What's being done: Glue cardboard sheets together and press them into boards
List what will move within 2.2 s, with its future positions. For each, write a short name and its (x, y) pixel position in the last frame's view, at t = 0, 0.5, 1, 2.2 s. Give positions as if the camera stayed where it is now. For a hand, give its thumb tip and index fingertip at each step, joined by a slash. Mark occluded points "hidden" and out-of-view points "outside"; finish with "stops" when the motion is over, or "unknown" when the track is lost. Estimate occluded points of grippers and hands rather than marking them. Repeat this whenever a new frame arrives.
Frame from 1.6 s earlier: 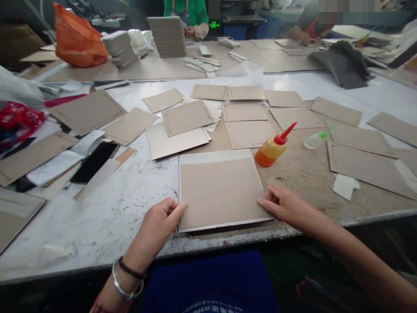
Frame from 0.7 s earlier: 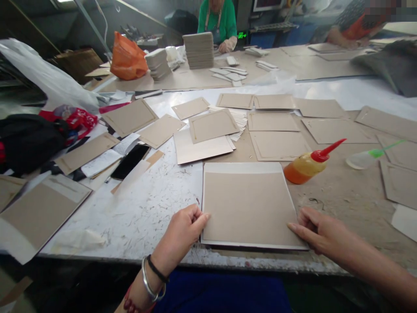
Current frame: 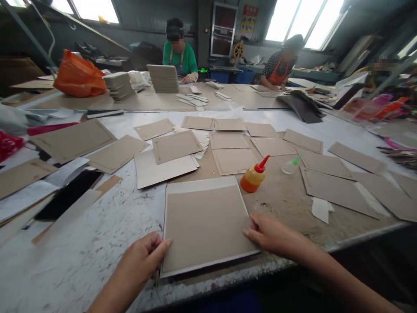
brown cardboard sheet: (206, 226) (213, 218) (213, 220) (209, 232)
left hand: (176, 238)/(161, 256) (174, 240)/(162, 256) (172, 241)/(160, 254) (166, 244)/(191, 230)
right hand: (250, 232)/(256, 235) (248, 230)/(256, 234) (248, 230)/(255, 233) (198, 227)/(194, 200)

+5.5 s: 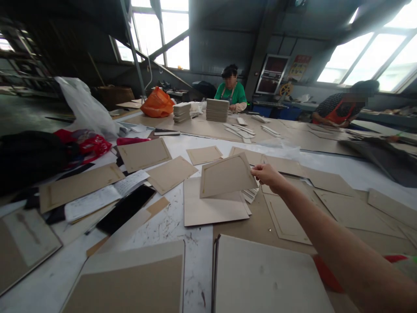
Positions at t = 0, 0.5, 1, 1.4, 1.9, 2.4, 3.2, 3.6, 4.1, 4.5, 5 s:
brown cardboard sheet: (227, 176) (259, 200) hidden hidden outside outside outside outside outside outside outside
right hand: (249, 170)/(251, 175) (372, 274)/(351, 255) unknown

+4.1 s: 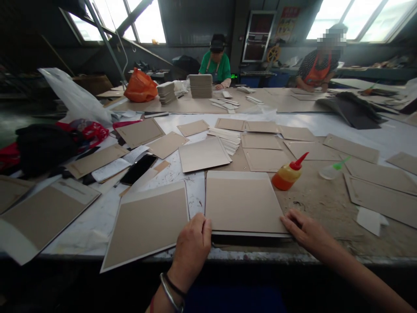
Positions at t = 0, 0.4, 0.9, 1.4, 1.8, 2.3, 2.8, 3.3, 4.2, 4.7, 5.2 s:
left hand: (206, 221)/(207, 231) (206, 222)/(206, 231) (207, 222)/(205, 231) (208, 224)/(205, 233) (208, 225)/(207, 234) (205, 228)/(205, 236) (206, 226)/(205, 235) (208, 226)/(206, 234) (210, 223)/(208, 216) (206, 227)/(230, 224) (201, 228)/(230, 224)

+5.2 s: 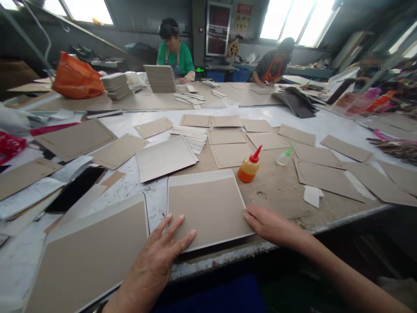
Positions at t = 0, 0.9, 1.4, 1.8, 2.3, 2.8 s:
brown cardboard sheet: (207, 212) (205, 212) (209, 212) (206, 210) (207, 213) (209, 203)
white-faced board: (207, 208) (207, 208) (207, 208) (207, 208) (206, 208) (208, 199)
left hand: (162, 246)/(194, 233) (170, 243)/(194, 232) (167, 245)/(195, 233) (169, 244)/(194, 232) (168, 234)/(166, 219) (164, 236)/(164, 218)
right hand: (245, 213)/(249, 223) (237, 204)/(238, 194) (237, 191)/(243, 171) (201, 209)/(200, 189) (247, 208)/(240, 210) (250, 196)/(243, 187)

